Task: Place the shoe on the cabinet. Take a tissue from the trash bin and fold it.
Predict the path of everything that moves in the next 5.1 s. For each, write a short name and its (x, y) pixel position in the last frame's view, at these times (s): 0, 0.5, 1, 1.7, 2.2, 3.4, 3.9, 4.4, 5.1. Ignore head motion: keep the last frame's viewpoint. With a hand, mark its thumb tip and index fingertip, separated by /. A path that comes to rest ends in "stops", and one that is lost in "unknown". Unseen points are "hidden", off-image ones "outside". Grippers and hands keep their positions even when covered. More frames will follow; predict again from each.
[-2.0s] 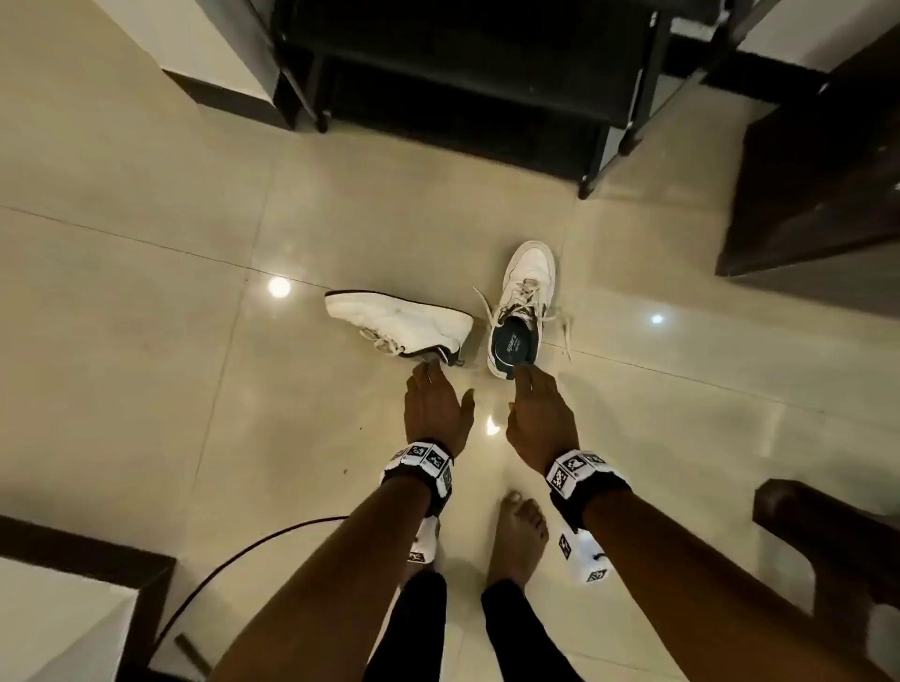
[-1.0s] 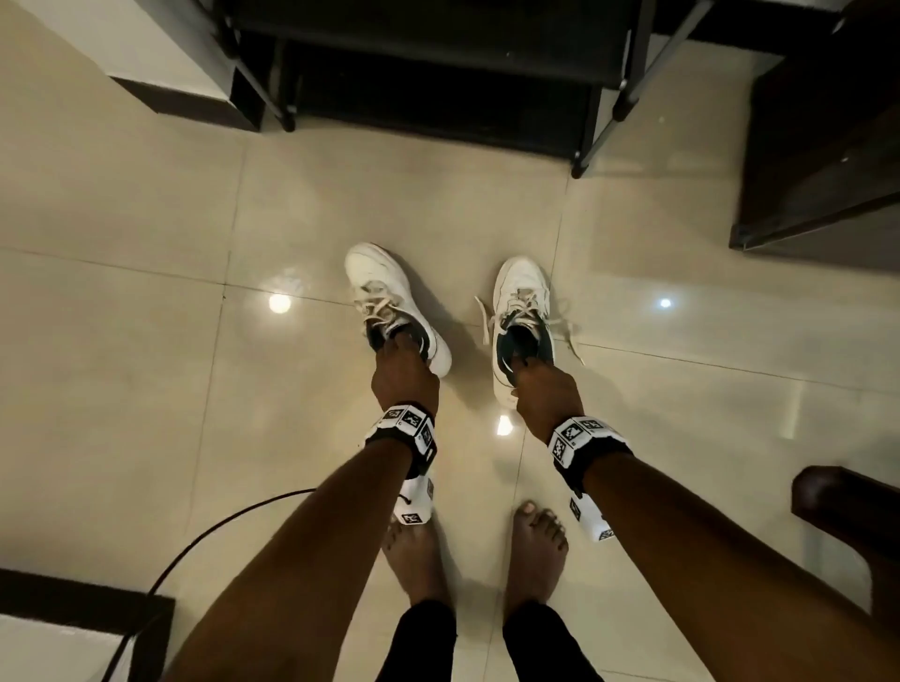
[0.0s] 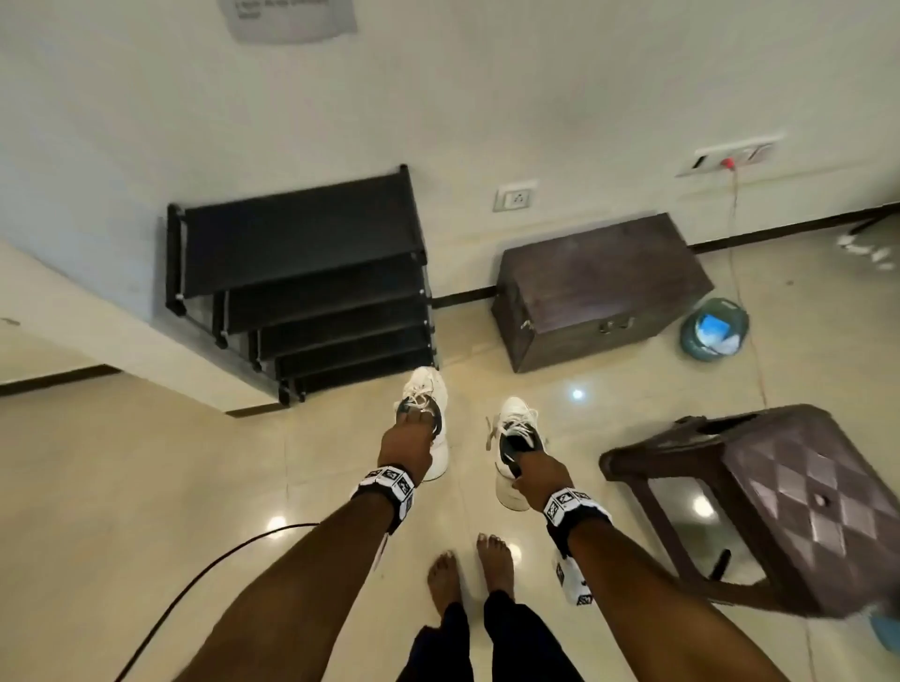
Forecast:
white sneaker: (423, 415) (515, 362) (595, 314) (637, 251) (634, 222) (607, 258) (606, 258) (615, 258) (614, 260)
white sneaker: (516, 447) (580, 396) (651, 352) (687, 286) (685, 244) (633, 264) stops
left hand: (418, 448)/(427, 422) (502, 391)/(516, 367) (596, 330)/(606, 309) (648, 253)/(652, 235) (649, 223)/(649, 210) (638, 280)/(639, 277) (646, 272)/(642, 276) (664, 288)/(662, 272) (722, 335)/(722, 327)
right hand: (518, 482)/(516, 466) (583, 432)/(583, 418) (665, 377)/(661, 369) (703, 294)/(701, 292) (700, 246)/(697, 244) (667, 299)/(651, 280) (655, 301)/(649, 279) (679, 292)/(669, 276) (734, 325)/(731, 323)

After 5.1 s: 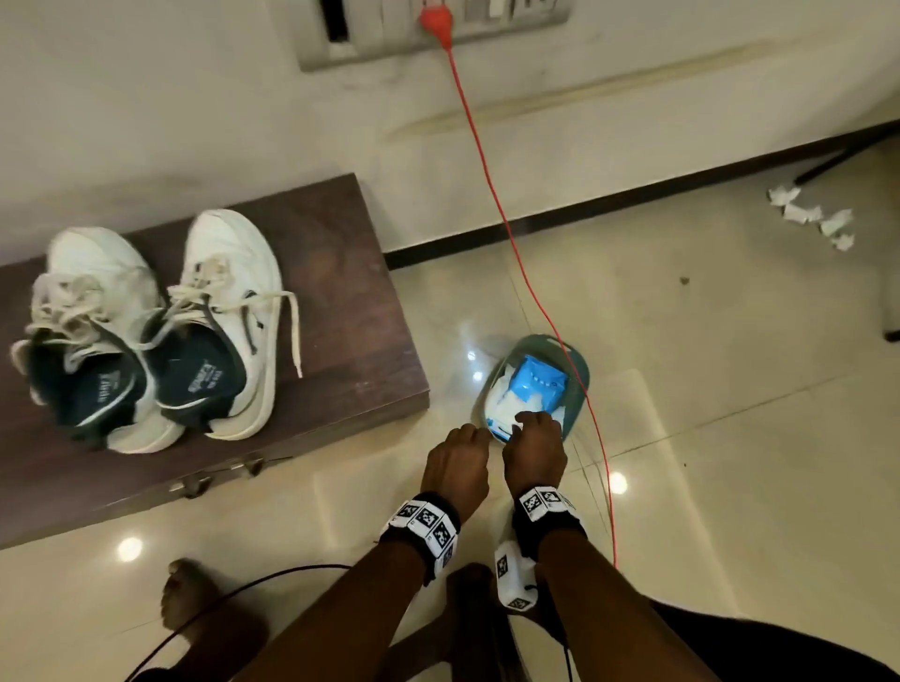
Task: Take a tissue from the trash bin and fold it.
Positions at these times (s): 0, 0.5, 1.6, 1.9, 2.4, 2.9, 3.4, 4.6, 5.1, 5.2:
white tissue: hidden hidden (517, 406) (525, 405) (540, 400) (516, 385) outside outside outside outside
left hand: (477, 476)/(485, 449) (507, 426)/(515, 417) (507, 419)/(510, 411) (527, 418)/(524, 408) (541, 397)/(530, 405) (537, 408)/(505, 414) (111, 658)/outside outside outside outside
right hand: (518, 437)/(518, 424) (526, 415)/(524, 420) (529, 415)/(535, 411) (535, 405)/(538, 407) (531, 407)/(546, 386) (518, 391)/(514, 377) (160, 643)/(137, 569) outside outside outside

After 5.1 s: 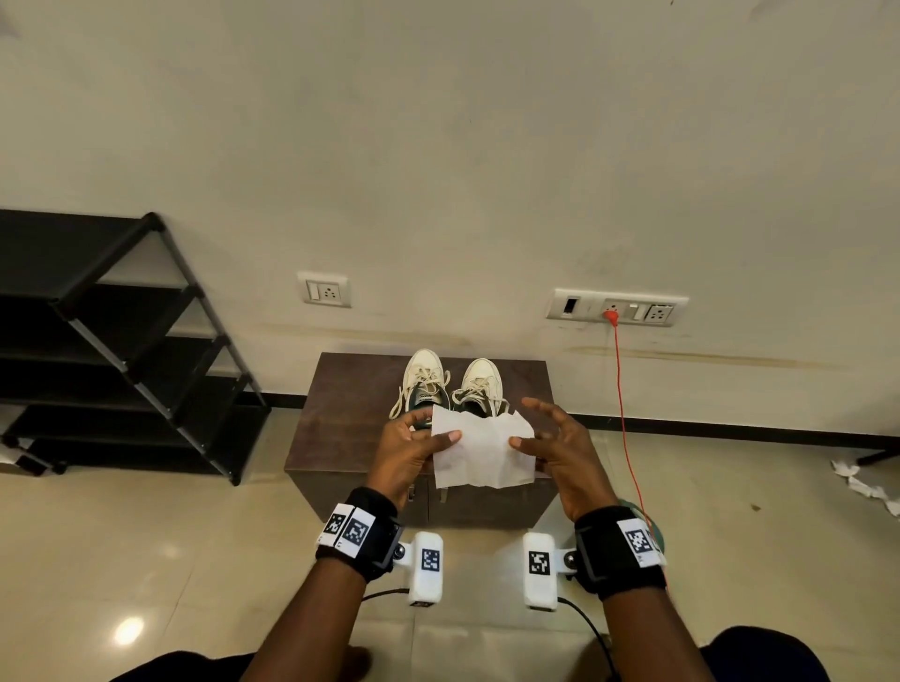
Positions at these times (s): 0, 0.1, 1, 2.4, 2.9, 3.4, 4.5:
white tissue: (482, 449) (484, 449) (482, 441) (493, 460) (506, 469) (502, 474) (516, 470)
left hand: (458, 437)/(441, 412) (462, 443)/(438, 403) (480, 438)/(466, 431) (484, 434)/(497, 440) (494, 465)/(477, 431) (490, 471)/(491, 453) (471, 453)/(477, 428)
right hand: (514, 442)/(523, 404) (514, 448)/(519, 410) (518, 402)/(504, 416) (491, 461)/(502, 443) (520, 453)/(525, 438) (499, 498)/(510, 448) (517, 479)/(525, 454)

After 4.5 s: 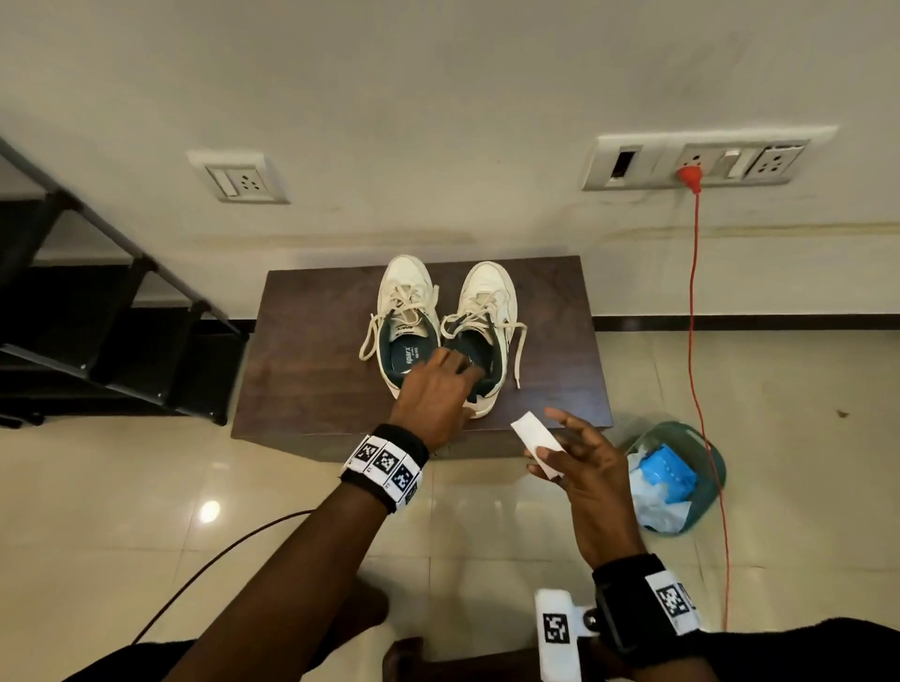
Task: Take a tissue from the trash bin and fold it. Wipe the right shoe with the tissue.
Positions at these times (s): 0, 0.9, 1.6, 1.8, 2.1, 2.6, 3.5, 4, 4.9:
white sneaker: (480, 335) (490, 351) (504, 333) (512, 336) (502, 329) (495, 308) (494, 340) (500, 343) (503, 346)
white tissue: (537, 442) (537, 428) (528, 338) (525, 368) (517, 350) (510, 329) (505, 363) (504, 379) (508, 391)
left hand: (471, 411)/(479, 373) (506, 399)/(499, 395) (512, 340)/(515, 353) (520, 341)/(517, 360) (508, 331)/(511, 341) (499, 303)/(510, 312) (517, 318)/(517, 332) (516, 314)/(519, 327) (518, 306)/(517, 325)
right hand: (539, 456)/(550, 416) (539, 427)/(543, 412) (534, 366)/(537, 339) (535, 404)/(535, 368) (525, 380)/(527, 348) (521, 362)/(520, 328) (525, 387)/(513, 356) (527, 393)/(518, 368) (517, 416)/(510, 390)

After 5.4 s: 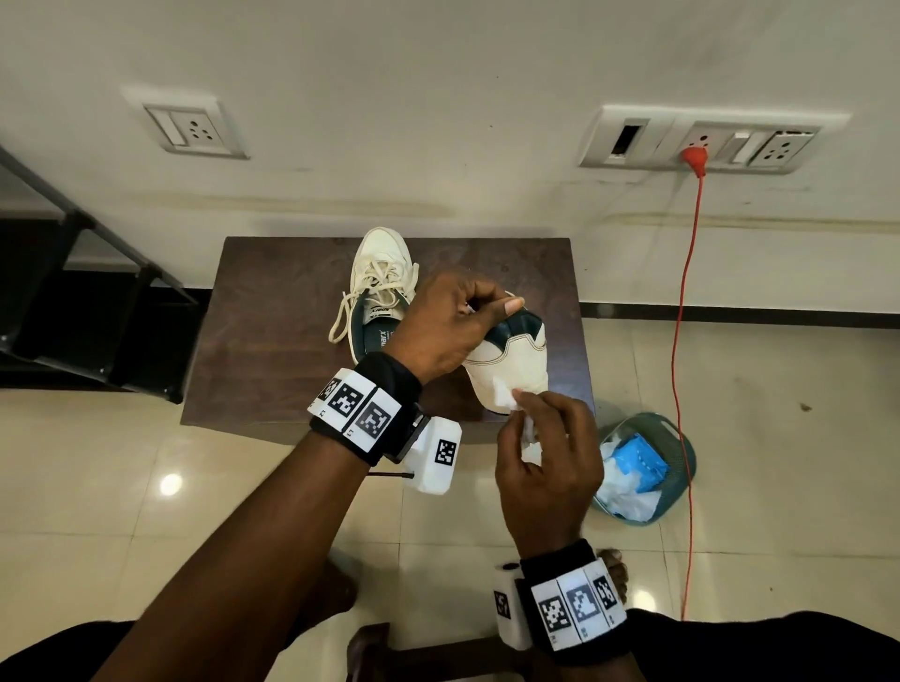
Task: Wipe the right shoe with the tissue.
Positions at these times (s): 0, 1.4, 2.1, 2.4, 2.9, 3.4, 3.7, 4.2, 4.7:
white sneaker: (503, 349) (468, 335) (464, 342) (464, 339) (446, 327) (442, 319) (439, 323) (444, 313) (447, 312)
white tissue: (509, 399) (504, 374) (511, 393) (510, 389) (459, 357) (452, 338) (464, 340) (460, 336) (475, 334)
left hand: (517, 299)/(515, 322) (487, 368)/(492, 374) (476, 416)/(490, 387) (481, 407)/(492, 388) (428, 384)/(441, 357) (422, 376)/(441, 350) (418, 375)/(438, 350) (422, 352)/(442, 332) (423, 349)/(442, 330)
right hand: (520, 413)/(523, 396) (504, 394)/(511, 376) (507, 411)/(522, 393) (512, 403)/(525, 385) (468, 379)/(475, 351) (468, 366)/(465, 333) (483, 359)/(478, 333) (483, 361)/(476, 332) (490, 369)/(485, 332)

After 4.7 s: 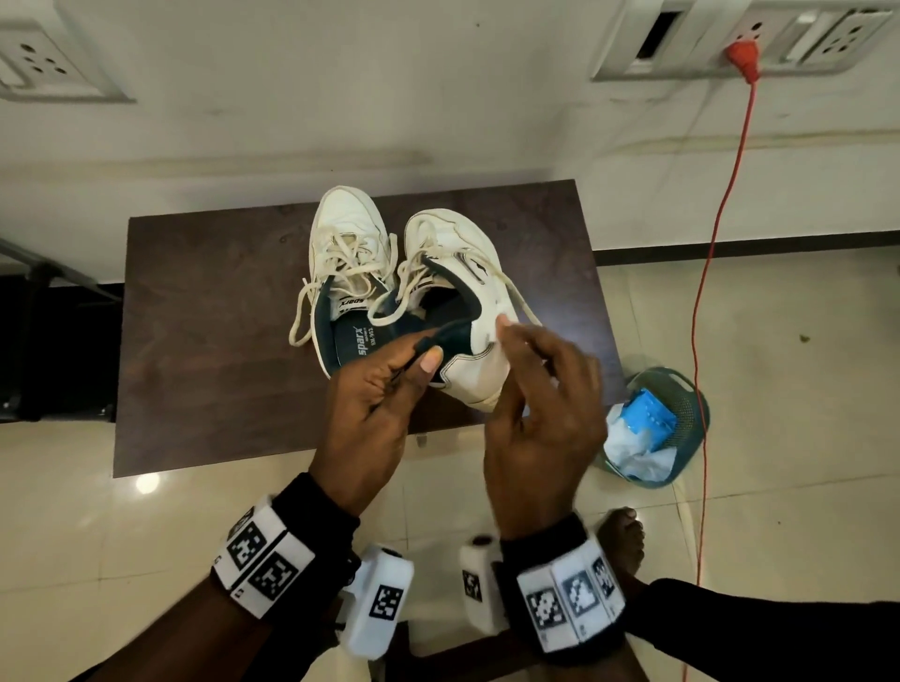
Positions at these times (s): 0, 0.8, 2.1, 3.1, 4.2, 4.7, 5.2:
white sneaker: (456, 302) (457, 299) (459, 304) (472, 305) (489, 324) (523, 334) (525, 339)
white tissue: (496, 329) (501, 384) (465, 321) (462, 372) (506, 408) (538, 404) (561, 431)
left hand: (430, 357)/(451, 327) (416, 332)/(436, 302) (422, 348)/(447, 321) (437, 343)/(469, 324) (450, 400)/(475, 389) (510, 357)/(535, 325) (577, 305)/(563, 304)
right hand: (520, 372)/(512, 326) (505, 409)/(512, 378) (491, 354)/(476, 317) (490, 407)/(474, 369) (507, 420)/(513, 393) (542, 403)/(551, 385) (567, 430)/(578, 413)

